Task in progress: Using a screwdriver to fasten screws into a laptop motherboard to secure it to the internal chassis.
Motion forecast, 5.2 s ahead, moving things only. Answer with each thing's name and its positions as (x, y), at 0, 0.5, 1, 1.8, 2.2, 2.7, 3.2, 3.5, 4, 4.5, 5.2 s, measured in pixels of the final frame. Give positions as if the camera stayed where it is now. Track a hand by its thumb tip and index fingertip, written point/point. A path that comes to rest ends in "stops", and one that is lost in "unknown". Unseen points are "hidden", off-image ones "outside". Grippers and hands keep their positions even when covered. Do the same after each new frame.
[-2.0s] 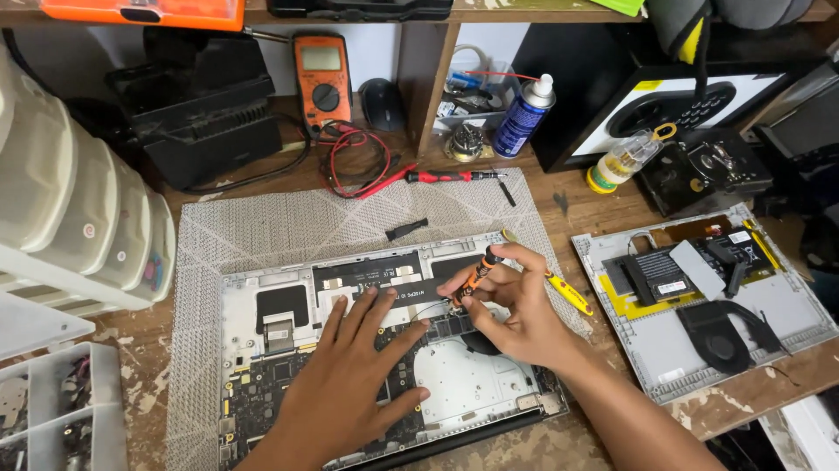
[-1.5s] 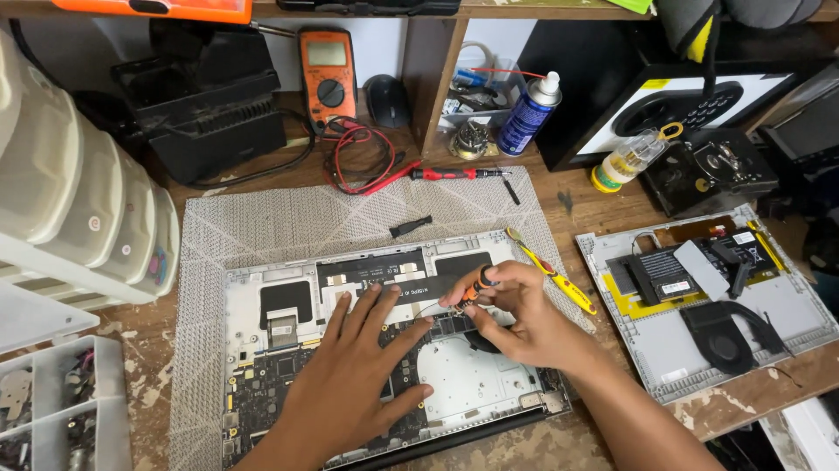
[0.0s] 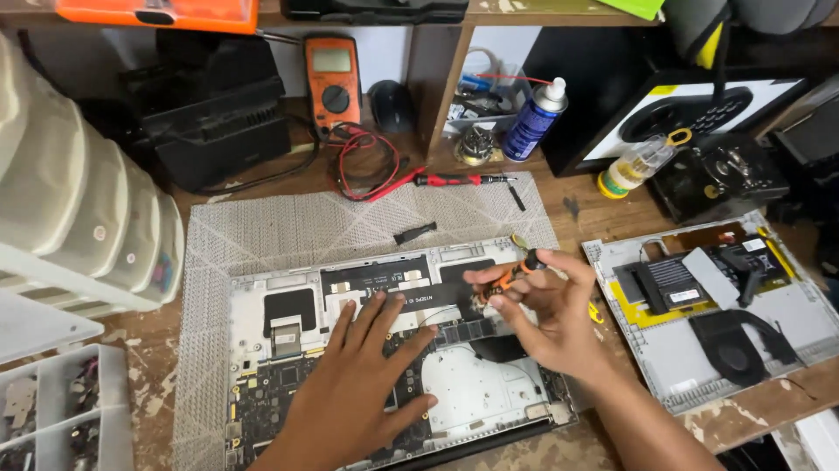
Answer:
orange and black precision screwdriver: (506, 279) (486, 288) (484, 296) (473, 305) (471, 306) (471, 305) (477, 304) (540, 277) (531, 285) (535, 289) (526, 296)
right hand: (498, 302)/(534, 262) (480, 309)/(506, 266) (471, 319)/(499, 280) (466, 328)/(492, 285) (465, 327)/(479, 286) (460, 325)/(479, 287) (473, 328)/(486, 290) (527, 298)/(569, 253) (519, 304)/(548, 269) (522, 309)/(555, 279) (521, 315)/(546, 293)

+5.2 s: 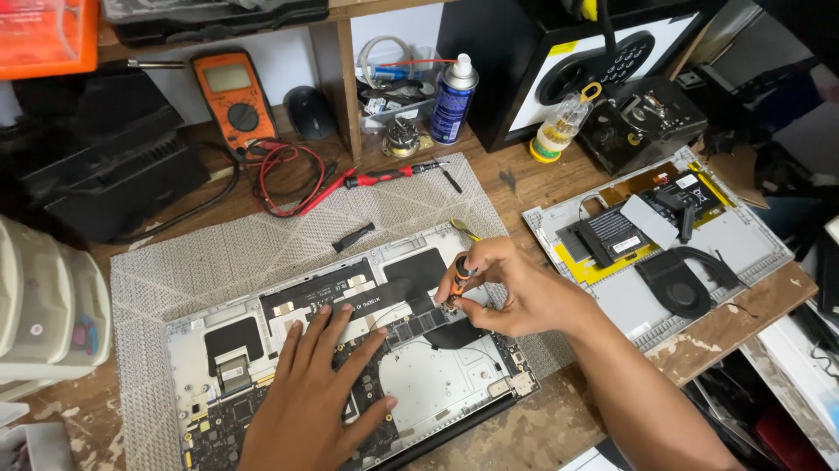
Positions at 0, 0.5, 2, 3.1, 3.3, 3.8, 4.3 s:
orange and black precision screwdriver: (458, 283) (457, 287) (452, 301) (432, 212) (456, 197) (461, 226) (449, 231)
open silver laptop chassis with motherboard: (346, 364) (346, 364) (346, 364) (346, 364) (351, 368) (348, 351) (340, 329)
left hand: (391, 400)/(383, 332) (392, 402)/(382, 335) (379, 420)/(367, 352) outside/(395, 415) outside/(395, 425) (403, 454)/(401, 436) (384, 424)/(390, 422)
right hand: (460, 302)/(472, 277) (453, 300)/(472, 273) (451, 317)/(464, 278) (421, 231)/(453, 171) (449, 212)/(482, 161) (446, 235)/(448, 221) (440, 243)/(442, 215)

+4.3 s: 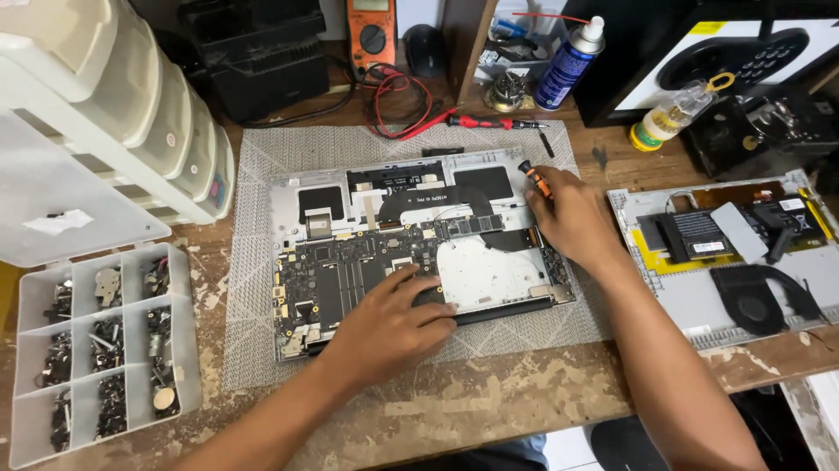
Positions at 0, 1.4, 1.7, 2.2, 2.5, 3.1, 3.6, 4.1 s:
orange and black precision screwdriver: (540, 184) (507, 238) (497, 242) (487, 249) (490, 249) (489, 253) (484, 256) (483, 255)
open silver laptop chassis with motherboard: (416, 249) (400, 227) stops
left hand: (445, 331)/(449, 332) (423, 275)/(432, 259) (438, 290)/(439, 257) (436, 288)/(436, 262) (435, 286)/(436, 264) (431, 278)/(435, 263) (428, 276)/(430, 264) (424, 271)/(421, 257)
right hand: (530, 193)/(536, 168) (515, 229)/(510, 214) (503, 245)/(508, 225) (494, 252)/(505, 226) (493, 253)/(505, 232) (491, 254)/(505, 240) (482, 264)/(498, 246) (481, 263)/(500, 247)

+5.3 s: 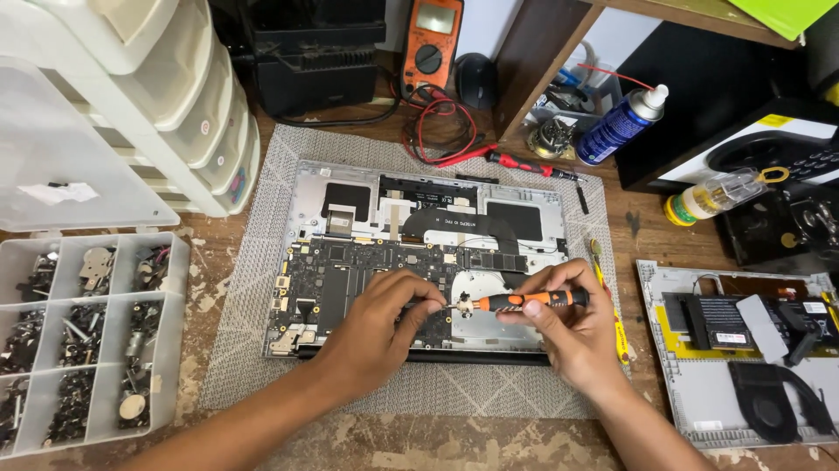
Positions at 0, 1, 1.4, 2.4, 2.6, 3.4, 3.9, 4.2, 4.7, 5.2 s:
orange and black precision screwdriver: (524, 301) (528, 303) (526, 308) (515, 299) (513, 299) (383, 273) (292, 247) (286, 248) (273, 249) (245, 267)
left hand: (435, 311)/(445, 304) (438, 314)/(444, 306) (435, 303)/(441, 303) (430, 299)/(438, 292) (429, 294)/(435, 294) (267, 268)/(277, 264) (257, 276)/(243, 271) (257, 275)/(249, 271) (246, 271)/(249, 269) (240, 267)/(247, 267)
right hand: (530, 303)/(545, 294) (525, 309)/(549, 295) (521, 313)/(556, 302) (516, 307)/(543, 296) (507, 303)/(544, 294) (376, 288)/(423, 230) (294, 260)/(305, 210) (289, 260)/(298, 211) (275, 265)/(275, 222) (263, 283)/(230, 248)

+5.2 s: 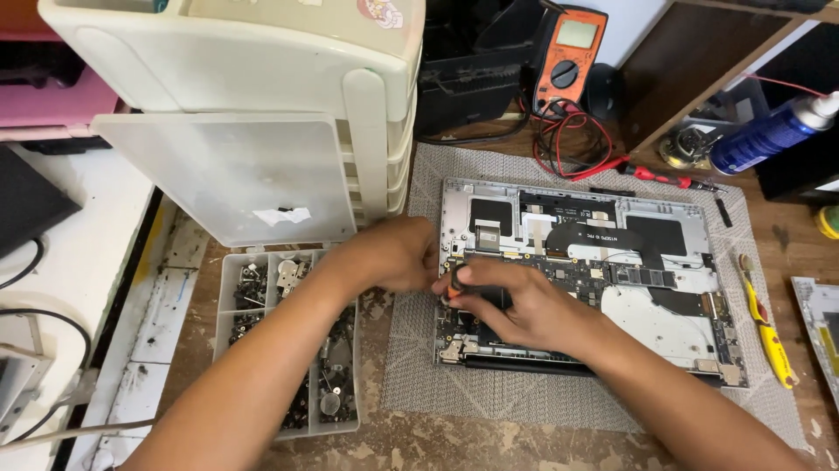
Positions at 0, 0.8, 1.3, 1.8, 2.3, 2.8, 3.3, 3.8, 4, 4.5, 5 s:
orange and black precision screwdriver: (455, 288) (459, 285) (457, 291) (456, 285) (451, 286) (455, 287) (463, 284) (460, 292) (455, 298) (457, 296) (485, 262)
left hand: (425, 284)/(427, 283) (431, 291)/(429, 292) (423, 286)/(426, 287) (426, 293)/(424, 290) (421, 292)/(422, 287) (425, 293)/(428, 289) (419, 291)/(424, 290) (433, 293)/(428, 290) (430, 291)/(426, 288) (426, 288)/(425, 291) (442, 289)/(432, 291)
right hand: (459, 301)/(457, 273) (458, 299)/(463, 267) (453, 308)/(466, 275) (448, 302)/(469, 268) (446, 305)/(459, 271) (453, 300)/(472, 267) (450, 298)/(484, 270) (457, 305)/(477, 277) (449, 310)/(463, 281) (448, 307)/(465, 277) (479, 282)/(508, 215)

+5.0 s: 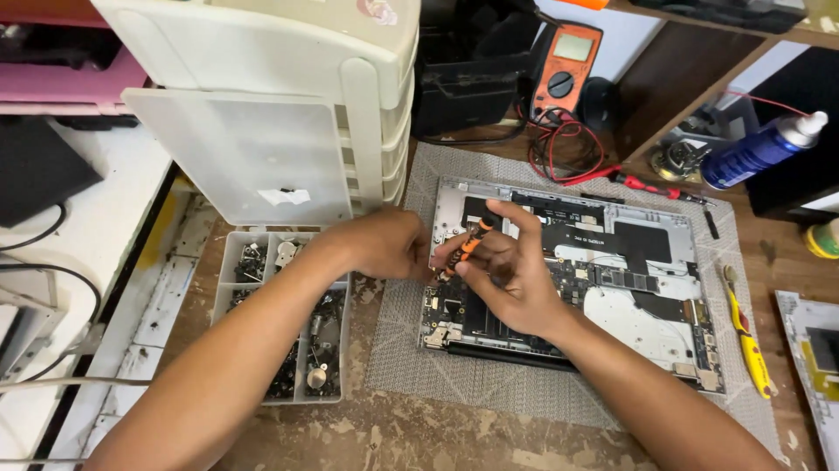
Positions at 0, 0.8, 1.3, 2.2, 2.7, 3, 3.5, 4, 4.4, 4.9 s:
orange and black precision screwdriver: (467, 247) (455, 258) (447, 262) (436, 274) stops
left hand: (429, 274)/(419, 276) (419, 287)/(411, 278) (416, 296)/(411, 277) stops
right hand: (461, 266)/(489, 203) (450, 280)/(464, 228) (446, 281)/(448, 234) (443, 286)/(430, 255) (441, 289)/(440, 255) (441, 288)/(437, 249) (445, 287)/(452, 250) (442, 285)/(445, 243) (436, 290)/(440, 252) (438, 287)/(437, 241)

